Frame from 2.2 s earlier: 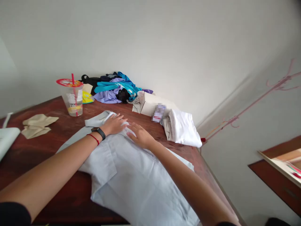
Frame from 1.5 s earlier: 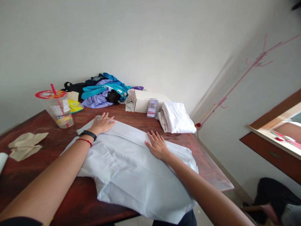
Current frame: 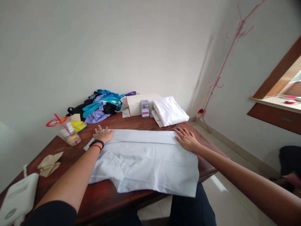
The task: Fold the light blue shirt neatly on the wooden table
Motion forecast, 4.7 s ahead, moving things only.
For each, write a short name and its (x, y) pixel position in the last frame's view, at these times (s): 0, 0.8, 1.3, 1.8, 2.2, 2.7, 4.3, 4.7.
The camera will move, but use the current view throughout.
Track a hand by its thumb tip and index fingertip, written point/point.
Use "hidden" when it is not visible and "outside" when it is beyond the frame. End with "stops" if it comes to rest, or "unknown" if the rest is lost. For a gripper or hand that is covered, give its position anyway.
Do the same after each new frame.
left hand: (113, 130)/(106, 127) (111, 130)/(105, 127) (111, 128)/(105, 126) (116, 129)/(113, 125) (112, 177)/(112, 163) (113, 175)/(106, 157) (101, 171)/(97, 171) (128, 208)/(134, 185)
right hand: (176, 137)/(175, 130) (176, 137)/(176, 130) (176, 137)/(176, 130) (176, 138)/(176, 130) (184, 141)/(179, 138) (191, 189)/(182, 177) (208, 171)/(202, 172) (206, 179)/(200, 176)

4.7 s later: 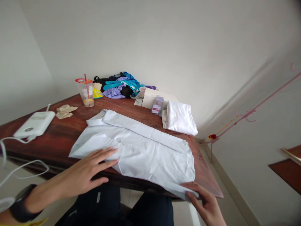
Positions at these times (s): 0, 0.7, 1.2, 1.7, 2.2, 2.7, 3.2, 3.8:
light blue shirt: (136, 148) (138, 146) (142, 145) (143, 145) (140, 144) stops
left hand: (106, 174)/(119, 159) (95, 155)/(107, 150) (108, 131)/(108, 132) (114, 132)/(116, 124) (133, 149)/(140, 139) (125, 139)/(126, 129) (116, 136)/(113, 126) (136, 137)/(139, 130)
right hand: (186, 194)/(182, 188) (195, 189)/(186, 184) (198, 156)/(197, 165) (189, 152)/(191, 159) (186, 153)/(188, 149) (152, 152)/(156, 141) (177, 155)/(182, 147) (146, 141)/(150, 133)

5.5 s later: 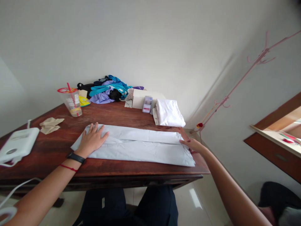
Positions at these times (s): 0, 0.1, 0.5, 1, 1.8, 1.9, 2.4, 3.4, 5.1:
light blue shirt: (136, 144) (136, 145) (134, 145) (135, 145) (135, 145) (135, 145) (135, 145) (137, 147) (128, 143)
left hand: (107, 133)/(103, 126) (107, 134)/(103, 126) (107, 134)/(103, 127) (107, 134)/(103, 127) (107, 134)/(103, 127) (107, 134)/(103, 127) (108, 133)/(104, 126) (174, 151)/(173, 141) (158, 139)/(161, 141)
right hand: (179, 141)/(183, 142) (178, 141)/(182, 142) (177, 142)/(181, 141) (177, 143)/(178, 141) (179, 141)/(180, 139) (180, 141)/(182, 139) (179, 141)/(182, 134) (182, 139)/(182, 139) (156, 126)/(159, 131)

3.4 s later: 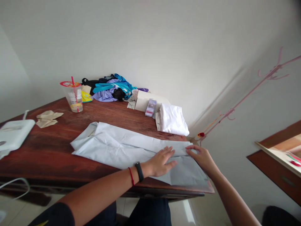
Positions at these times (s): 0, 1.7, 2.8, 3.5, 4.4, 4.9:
light blue shirt: (136, 152) (128, 148) (133, 149) (143, 162) (135, 162) (135, 161)
left hand: (177, 163)/(176, 150) (160, 147)/(163, 149) (163, 186)/(166, 162) (130, 192)/(146, 177) (120, 171)/(124, 162) (117, 172)/(110, 152)
right hand: (186, 150)/(186, 150) (159, 132)/(161, 137) (158, 141)/(160, 140) (174, 179)/(169, 164) (157, 161)/(159, 171) (157, 159)/(157, 168)

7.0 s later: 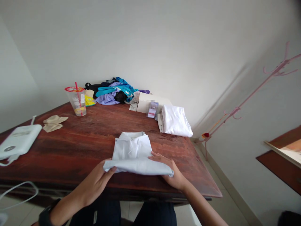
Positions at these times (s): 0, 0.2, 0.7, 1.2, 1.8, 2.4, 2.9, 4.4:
light blue shirt: (136, 158) (134, 159) (136, 160) (135, 160) (134, 160) (134, 162) (135, 161) (149, 153)
left hand: (115, 166)/(121, 161) (114, 156)/(120, 153) (117, 163)/(117, 151) (144, 167)/(145, 149) (142, 167)/(143, 150) (133, 161)/(135, 147) (132, 161)/(135, 146) (143, 140)/(144, 128)
right hand: (156, 171)/(150, 161) (155, 157)/(156, 166) (153, 155)/(157, 163) (151, 145)/(151, 151) (145, 147)/(143, 140) (132, 152)/(134, 140) (133, 153)/(137, 142) (148, 142)/(148, 140)

